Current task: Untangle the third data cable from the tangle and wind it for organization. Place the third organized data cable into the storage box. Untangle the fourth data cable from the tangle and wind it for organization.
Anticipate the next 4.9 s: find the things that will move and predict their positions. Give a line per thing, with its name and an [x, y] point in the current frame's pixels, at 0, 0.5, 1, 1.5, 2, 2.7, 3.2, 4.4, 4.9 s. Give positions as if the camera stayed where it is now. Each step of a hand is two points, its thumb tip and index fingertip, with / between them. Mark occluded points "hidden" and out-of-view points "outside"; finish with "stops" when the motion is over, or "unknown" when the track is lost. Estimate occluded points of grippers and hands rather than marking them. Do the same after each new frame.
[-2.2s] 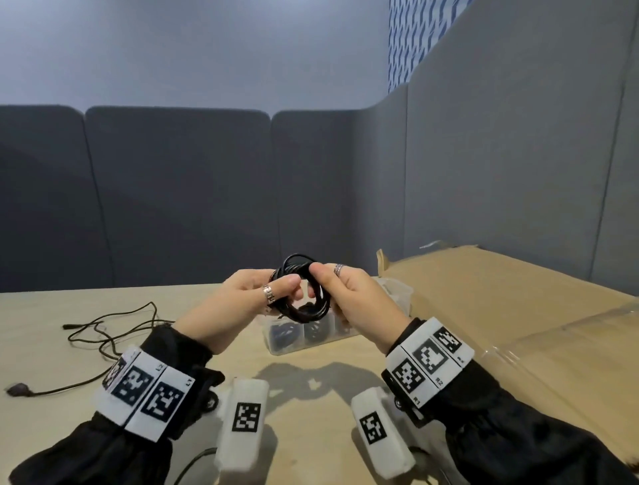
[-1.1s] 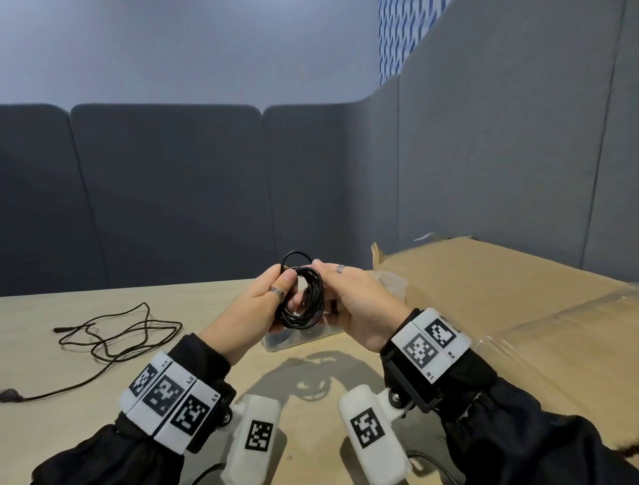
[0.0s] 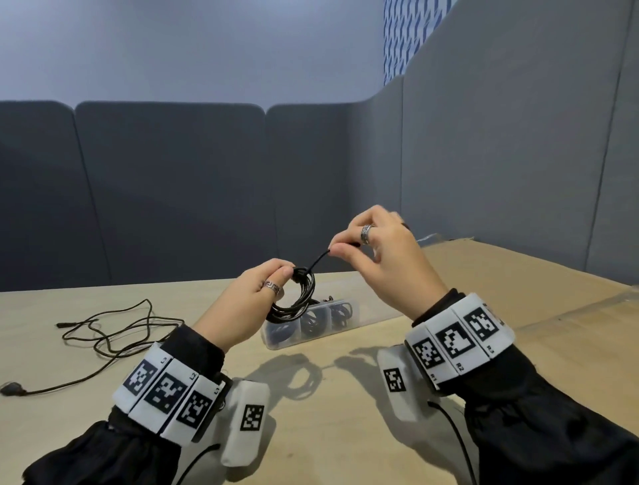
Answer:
black data cable: [293, 294] [301, 287] [295, 287] [295, 290] [298, 291] [298, 299] [334, 250] [365, 312] [363, 316]
black data cable: [120, 334] [120, 334] [120, 334] [120, 334] [120, 334] [120, 334] [120, 334] [120, 334] [137, 335]
left hand: [287, 261]/[299, 280] [291, 255]/[303, 253] [308, 254]/[303, 253] [319, 325]/[312, 265] [328, 318]/[323, 270] [319, 318]/[319, 274] [347, 268]/[336, 235] [328, 302]/[342, 299] [134, 341]/[129, 328]
right hand: [332, 242]/[328, 245] [308, 267]/[298, 265] [302, 256]/[293, 276] [303, 266]/[294, 296] [304, 268]/[298, 275] [304, 277]/[288, 294] [322, 245]/[321, 244] [352, 302]/[355, 301] [321, 290]/[321, 294]

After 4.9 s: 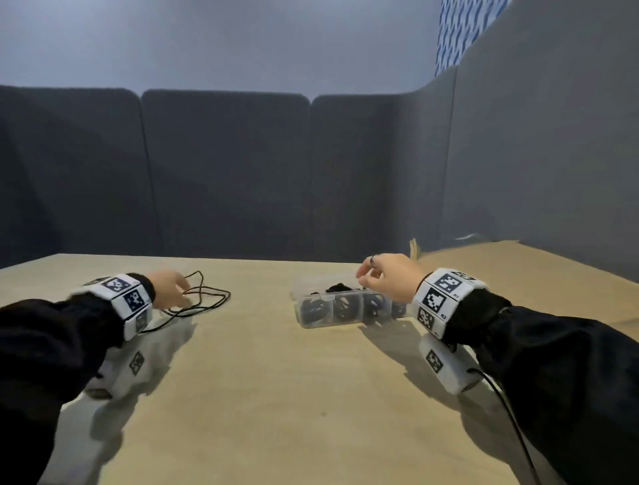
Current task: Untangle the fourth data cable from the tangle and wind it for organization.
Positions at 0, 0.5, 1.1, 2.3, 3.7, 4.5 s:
black data cable: [195, 298] [186, 297] [264, 351] [342, 192] [412, 350] [432, 341]
left hand: [190, 304]/[186, 293] [173, 330]/[178, 333] [272, 216]/[271, 227] [299, 194]/[315, 190] [300, 236]/[301, 258] [279, 233]/[276, 262]
right hand: [358, 276]/[357, 280] [289, 332]/[291, 324] [366, 284]/[388, 290] [341, 228]/[343, 247] [387, 264]/[395, 270] [382, 260]/[388, 206]

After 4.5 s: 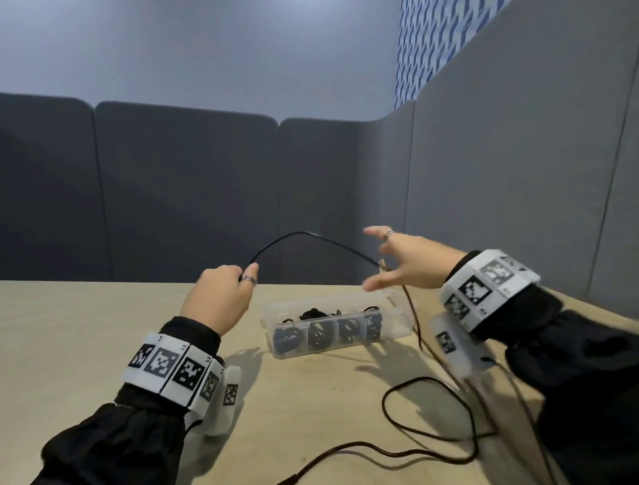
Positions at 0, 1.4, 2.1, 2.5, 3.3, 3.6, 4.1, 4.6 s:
black data cable: [414, 370] [273, 262] [257, 283] [274, 269] [256, 254] [233, 262] stops
left hand: [253, 260]/[249, 290] [245, 234]/[262, 242] [257, 249]/[264, 242] [291, 262]/[285, 290] [115, 268]/[129, 261] [199, 244]/[215, 253] [224, 230]/[223, 249] [238, 238]/[255, 228]
right hand: [360, 287]/[363, 232] [332, 291]/[321, 294] [296, 357]/[294, 364] [338, 282]/[347, 289] [434, 261]/[456, 256] [344, 280]/[353, 217] [273, 261]/[276, 306] [270, 352]/[255, 316]

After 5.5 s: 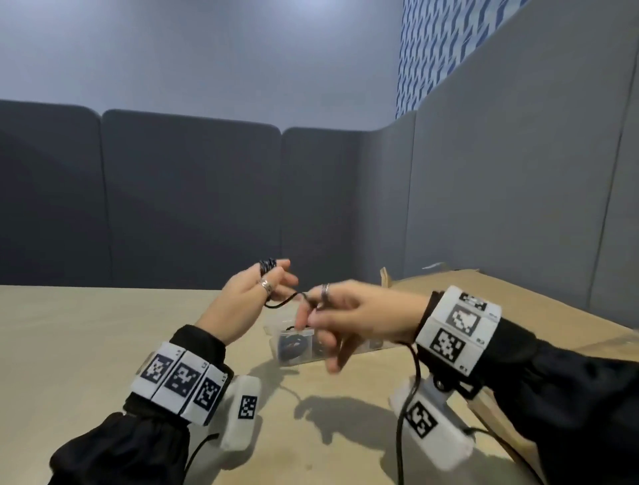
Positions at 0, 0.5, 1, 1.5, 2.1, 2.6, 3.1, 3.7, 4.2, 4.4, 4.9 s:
black data cable: [268, 275] [239, 264] [285, 296] [230, 264] [273, 281] [256, 273] [296, 304] [297, 313] [305, 330] [307, 329] [319, 298]
left hand: [278, 266]/[294, 265] [234, 243]/[253, 224] [297, 276]/[293, 306] [217, 229]/[240, 219] [284, 278]/[292, 293] [278, 285]/[273, 279] [300, 304]/[306, 316] [307, 290]/[311, 323] [313, 290]/[309, 339] [320, 287]/[310, 321] [309, 274]/[329, 281]
right hand: [308, 318]/[299, 327] [335, 361]/[339, 359] [339, 252]/[338, 260] [316, 336]/[332, 333] [356, 249]/[347, 253] [358, 296]/[360, 309] [351, 246]/[364, 278] [310, 290]/[311, 283] [305, 320]/[300, 312] [308, 316]/[307, 319] [328, 288]/[329, 303]

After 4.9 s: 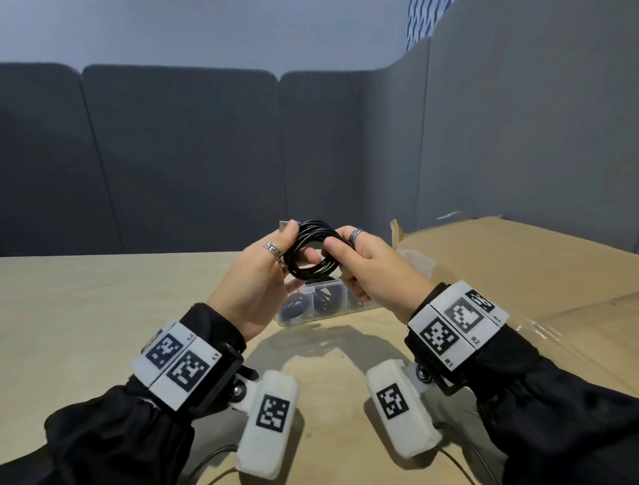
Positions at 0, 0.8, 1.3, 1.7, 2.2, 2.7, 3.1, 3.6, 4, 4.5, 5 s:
black data cable: [313, 250] [305, 266] [303, 257] [294, 263] [306, 259] [298, 256] [275, 256] [297, 243] [295, 244] [273, 239] [311, 253]
left hand: [298, 221]/[324, 229] [287, 219]/[309, 233] [282, 213]/[305, 228] [270, 216]/[291, 238] [276, 218]/[290, 238] [268, 215]/[282, 233] [235, 204]/[257, 225] [315, 240]/[320, 217] [325, 240]/[327, 226] [304, 218]/[290, 228] [294, 211]/[353, 243]
right hand: [324, 237]/[326, 254] [334, 228]/[328, 234] [322, 236]/[309, 243] [279, 249]/[286, 252] [310, 268]/[331, 250] [311, 266]/[321, 280] [296, 285]/[275, 288] [311, 241]/[313, 271] [313, 250]/[309, 270] [308, 243]/[305, 260] [331, 212]/[317, 218]

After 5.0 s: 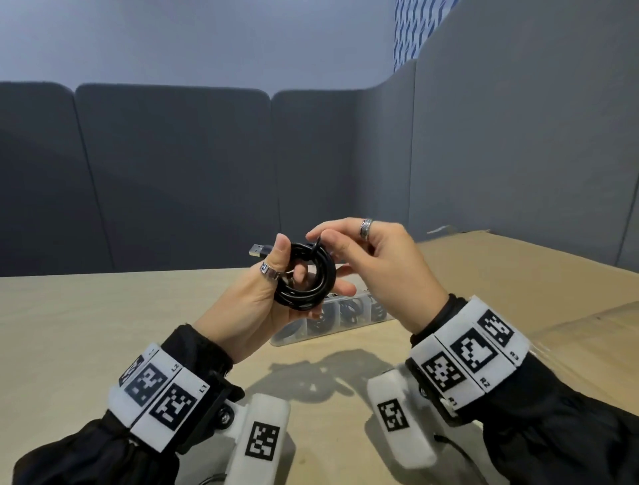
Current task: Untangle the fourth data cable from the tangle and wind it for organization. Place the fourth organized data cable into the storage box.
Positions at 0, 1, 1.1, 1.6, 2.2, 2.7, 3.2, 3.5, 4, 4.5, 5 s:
black data cable: [304, 275] [304, 296] [303, 289] [294, 280] [295, 283] [310, 263] [398, 258] [405, 293] [409, 303] [410, 304] [412, 307]
left hand: [286, 234]/[344, 265] [318, 250]/[317, 275] [326, 268]/[280, 244] [317, 306]/[315, 270] [318, 304]/[318, 248] [326, 282]/[314, 221] [335, 296]/[345, 295] [336, 297]/[344, 300] [336, 298]/[342, 302] [327, 299]/[332, 291] [273, 299]/[265, 284]
right hand: [323, 234]/[308, 240] [310, 270]/[297, 282] [314, 268]/[304, 281] [300, 272]/[293, 275] [303, 267]/[300, 296] [306, 257]/[303, 262] [395, 244]/[399, 242] [398, 272]/[397, 259] [397, 276]/[407, 279] [397, 275]/[394, 275] [412, 304]/[404, 299]

